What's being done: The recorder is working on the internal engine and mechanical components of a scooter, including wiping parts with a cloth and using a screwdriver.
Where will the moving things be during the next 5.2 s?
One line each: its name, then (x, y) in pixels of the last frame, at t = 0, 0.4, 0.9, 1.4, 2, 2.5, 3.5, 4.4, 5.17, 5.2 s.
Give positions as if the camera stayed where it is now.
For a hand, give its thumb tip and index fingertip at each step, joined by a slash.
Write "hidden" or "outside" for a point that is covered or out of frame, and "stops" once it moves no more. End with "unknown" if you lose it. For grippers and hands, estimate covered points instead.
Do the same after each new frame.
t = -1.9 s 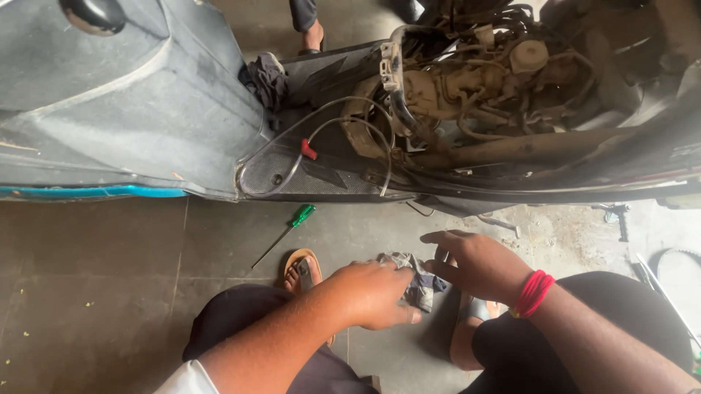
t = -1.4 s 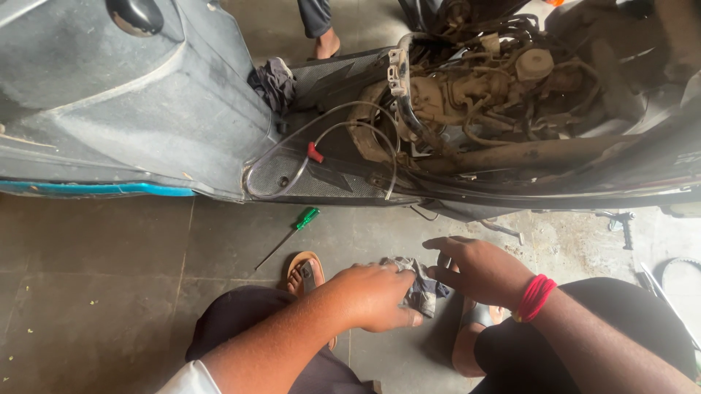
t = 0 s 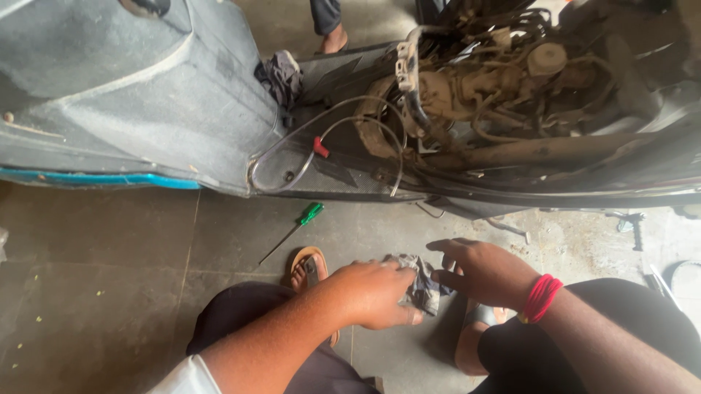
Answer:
left hand: (417, 322)/(405, 282) (417, 322)/(404, 283) (396, 312)/(394, 294) (412, 330)/(400, 289) (412, 322)/(401, 283) (407, 318)/(392, 287) (409, 315)/(392, 280) stops
right hand: (436, 276)/(426, 242) (436, 276)/(428, 243) (437, 284)/(427, 251) (429, 284)/(425, 252) (434, 277)/(426, 243) (427, 271)/(422, 243) (424, 272)/(421, 243) stops

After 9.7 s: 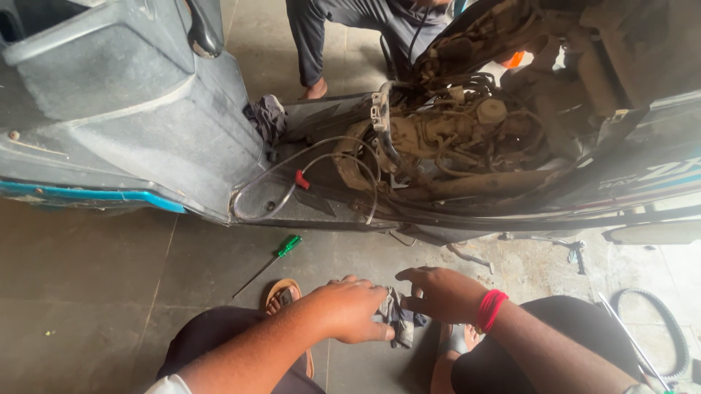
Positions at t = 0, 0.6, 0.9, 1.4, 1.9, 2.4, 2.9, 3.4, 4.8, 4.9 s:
left hand: (389, 335)/(378, 299) (387, 336)/(373, 298) (386, 337)/(372, 300) (386, 337)/(375, 299) (387, 339)/(376, 300) (386, 339)/(376, 303) (380, 341)/(365, 312) (349, 340)/(351, 299) (340, 333)/(341, 292) (351, 334)/(346, 293)
right hand: (403, 300)/(399, 274) (400, 301)/(396, 276) (400, 301)/(396, 275) (399, 301)/(396, 274) (399, 302)/(395, 276) (399, 304)/(395, 276) (400, 299)/(397, 270) (400, 319)/(398, 291) stops

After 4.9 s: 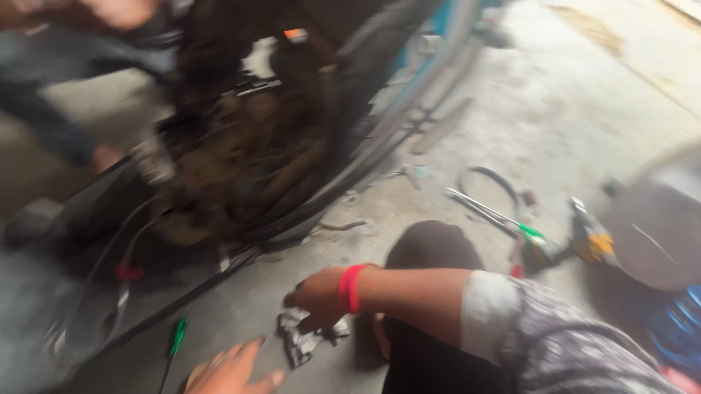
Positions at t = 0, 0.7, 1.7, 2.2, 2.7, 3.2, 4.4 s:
left hand: (275, 371)/(254, 334) (281, 362)/(259, 333) stops

